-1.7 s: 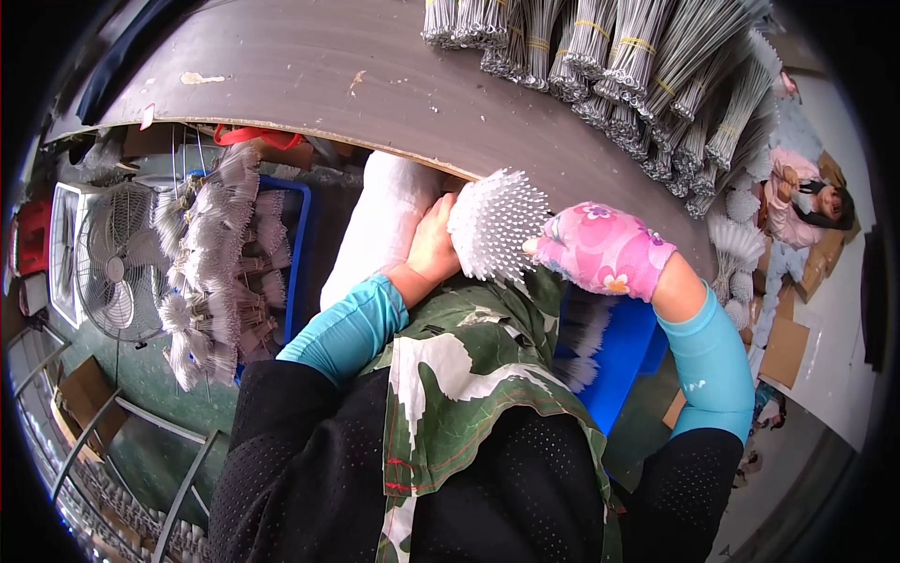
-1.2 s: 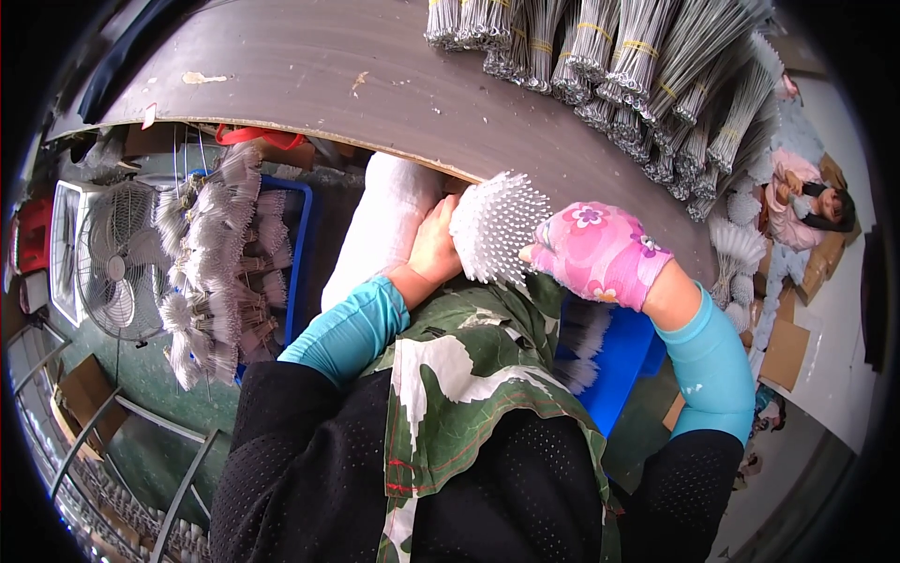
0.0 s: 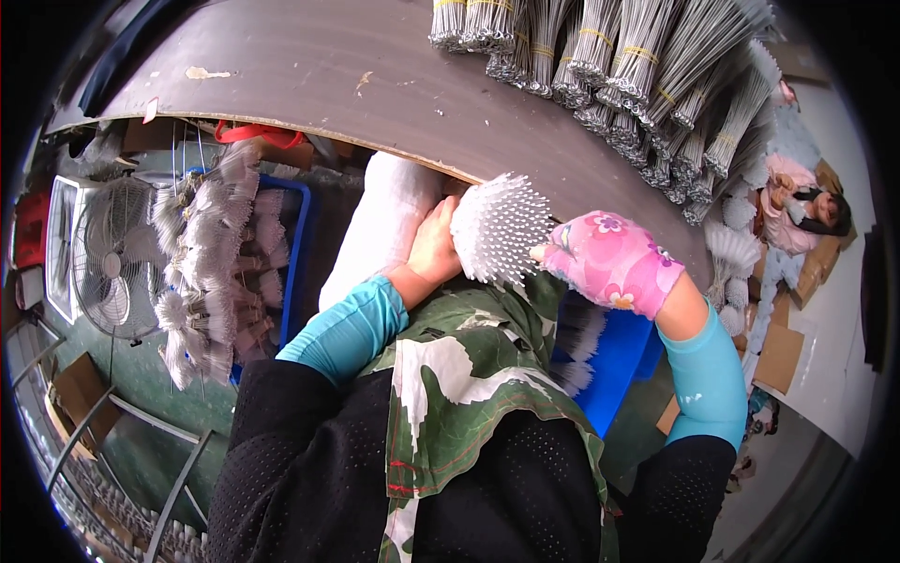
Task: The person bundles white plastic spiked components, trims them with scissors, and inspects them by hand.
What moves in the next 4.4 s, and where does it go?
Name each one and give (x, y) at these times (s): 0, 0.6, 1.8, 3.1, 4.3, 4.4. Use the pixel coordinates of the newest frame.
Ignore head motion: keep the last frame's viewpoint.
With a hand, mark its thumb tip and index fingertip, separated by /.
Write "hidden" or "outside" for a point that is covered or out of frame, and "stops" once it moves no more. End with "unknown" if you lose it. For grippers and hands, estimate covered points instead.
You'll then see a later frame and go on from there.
right hand: (540, 254)/(570, 262) (538, 252)/(568, 265) (537, 247)/(553, 279) (535, 239)/(551, 277) (528, 233)/(555, 260) (531, 230)/(558, 262)

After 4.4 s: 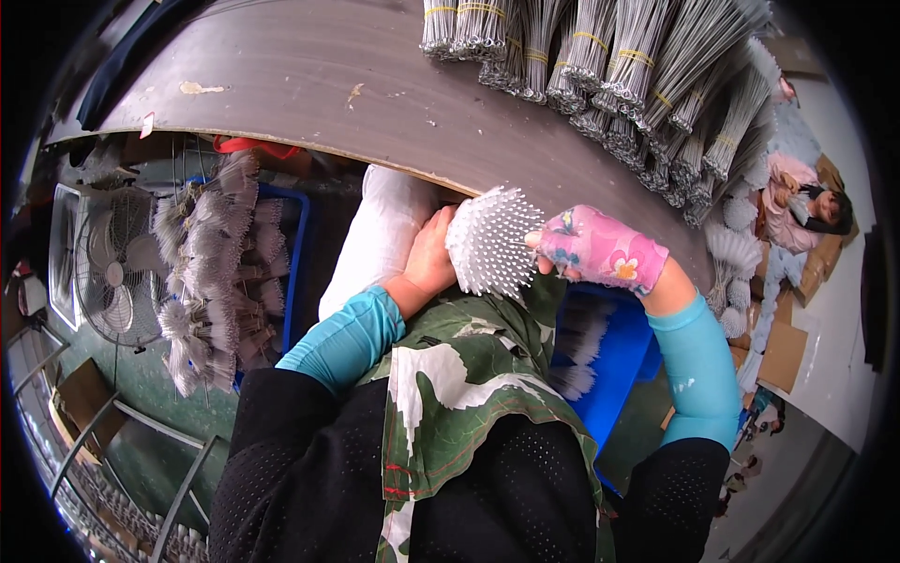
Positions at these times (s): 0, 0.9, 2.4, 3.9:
right hand: (526, 240)/(555, 271) (523, 228)/(558, 241) (525, 219)/(556, 245) (535, 198)/(549, 231)

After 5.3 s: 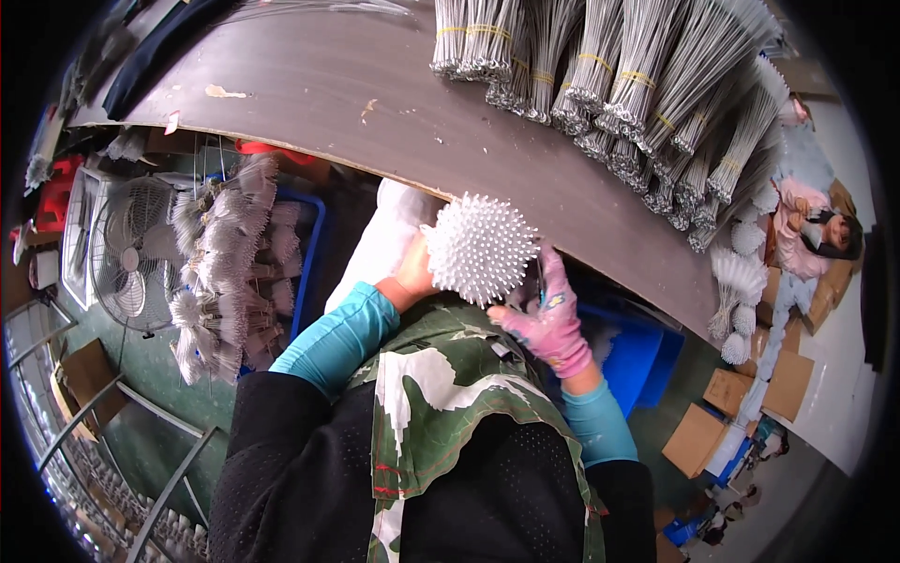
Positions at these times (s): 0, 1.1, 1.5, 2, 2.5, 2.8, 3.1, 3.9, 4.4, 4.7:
bundle of white spiked brushes: (481, 249) (487, 251) (487, 249) (490, 251) (487, 251) (492, 251) (497, 253) stops
small metal scissors: (541, 281) hidden hidden (528, 290) (514, 304) (513, 301) (513, 299) (510, 292) (515, 287) hidden
left hand: (469, 256)/(475, 234) (467, 262)/(470, 237) (469, 261)/(469, 233) (473, 259)/(472, 220) (475, 261)/(473, 215) (477, 263)/(474, 223) (477, 261)/(466, 232) stops
right hand: (496, 307)/(536, 236) (524, 273)/(553, 274) (523, 273)/(554, 272) (532, 280)/(555, 295) (518, 291)/(544, 296) (522, 278)/(548, 290) (507, 270)/(537, 281) (495, 282)/(522, 297) (513, 275)/(529, 296) (520, 275)/(545, 278)

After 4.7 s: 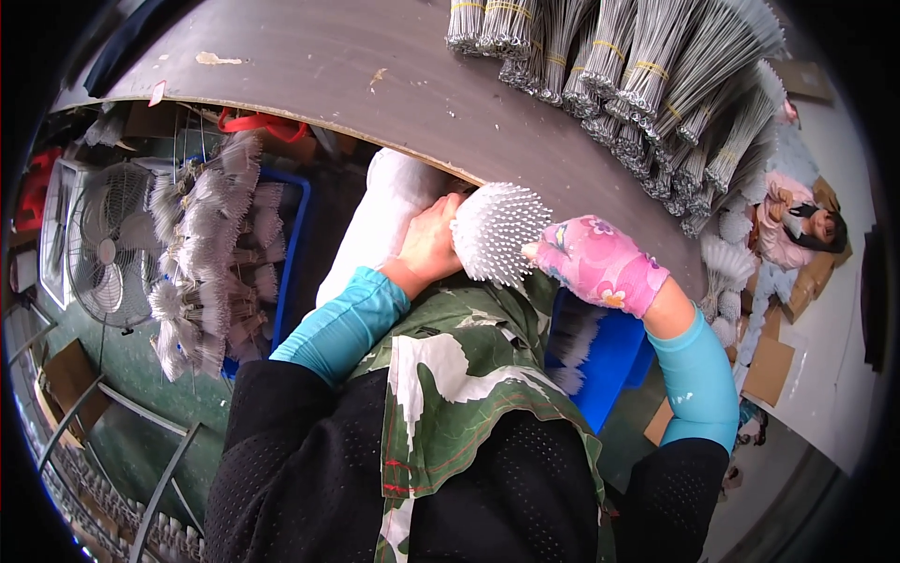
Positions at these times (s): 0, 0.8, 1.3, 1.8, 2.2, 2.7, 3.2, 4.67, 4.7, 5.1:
small metal scissors: hidden hidden hidden (534, 268) (546, 253) (538, 254) (520, 278) stops
left hand: (481, 242)/(469, 209) (480, 241)/(467, 211) (481, 240)/(467, 210) (479, 243)/(468, 206) (472, 246)/(475, 227) (474, 244)/(477, 228) (475, 250)/(475, 221) (479, 250)/(476, 199) stops
right hand: (531, 254)/(553, 258) (518, 249)/(545, 253) (515, 259)/(542, 250) (529, 259)/(552, 280) (549, 239)/(569, 271) (536, 241)/(559, 272) (519, 272)/(541, 287) (520, 270)/(526, 303) (518, 271)/(525, 304) (518, 267)/(524, 293)

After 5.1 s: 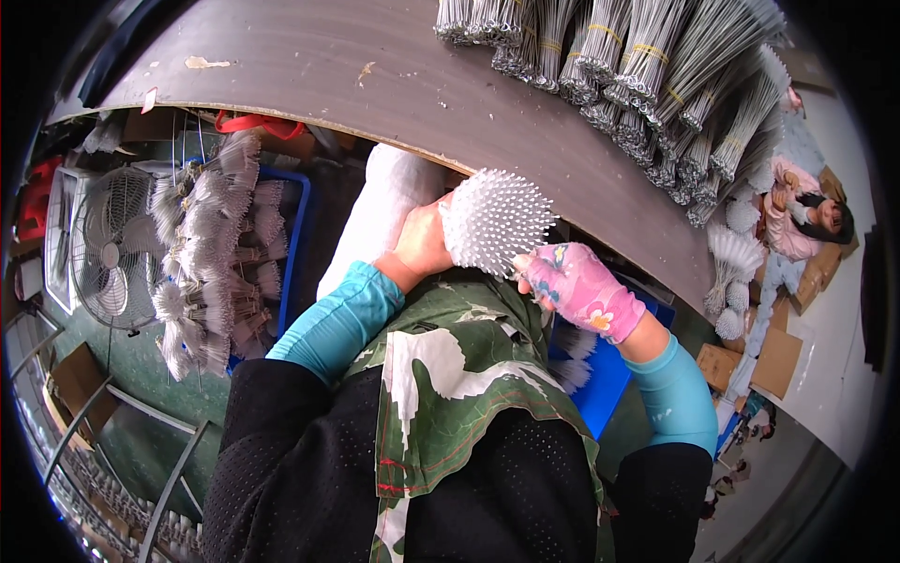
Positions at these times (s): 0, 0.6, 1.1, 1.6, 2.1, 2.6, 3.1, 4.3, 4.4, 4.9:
bundle of white spiked brushes: (496, 222) (495, 221) (497, 222) (493, 221) (498, 201) (488, 203) (480, 214) (485, 217) stops
small metal scissors: (515, 274) (524, 285) (520, 286) (521, 277) (592, 240) (578, 240) (566, 240) (551, 255) (548, 256) (541, 263)
left hand: (479, 242)/(475, 191) (476, 244)/(475, 198) (479, 243)/(474, 193) (477, 243)/(477, 204) (484, 261)/(502, 213) (487, 259)/(486, 209) (476, 235)/(475, 210) (471, 233)/(466, 213) stops
right hand: (517, 260)/(525, 286) (529, 271)/(537, 306) (524, 272)/(526, 306) (527, 265)/(526, 291) (552, 288)/(572, 193) (474, 253)/(528, 200) (546, 253)/(541, 236) (556, 246)/(561, 269) (551, 244)/(566, 261) (548, 244)/(570, 246)

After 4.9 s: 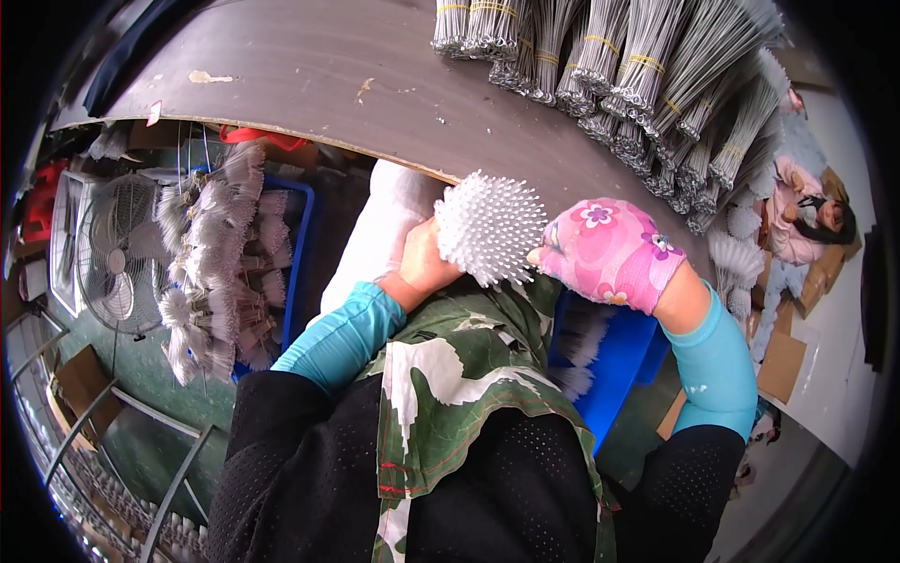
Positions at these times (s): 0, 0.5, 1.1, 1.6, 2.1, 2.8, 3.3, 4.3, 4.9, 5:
small metal scissors: (538, 275) (530, 282) (524, 282) (530, 286) (536, 289) (527, 282) (523, 305) (506, 305) (519, 310) (540, 297)
right hand: (544, 257)/(567, 258) (531, 272)/(554, 289) (522, 272)/(538, 294) (519, 272)/(547, 283) (537, 280)/(547, 307) (532, 275)/(541, 305) (527, 299)/(537, 326) (514, 294)/(514, 327) (533, 299)/(526, 330) (557, 282)/(544, 311)

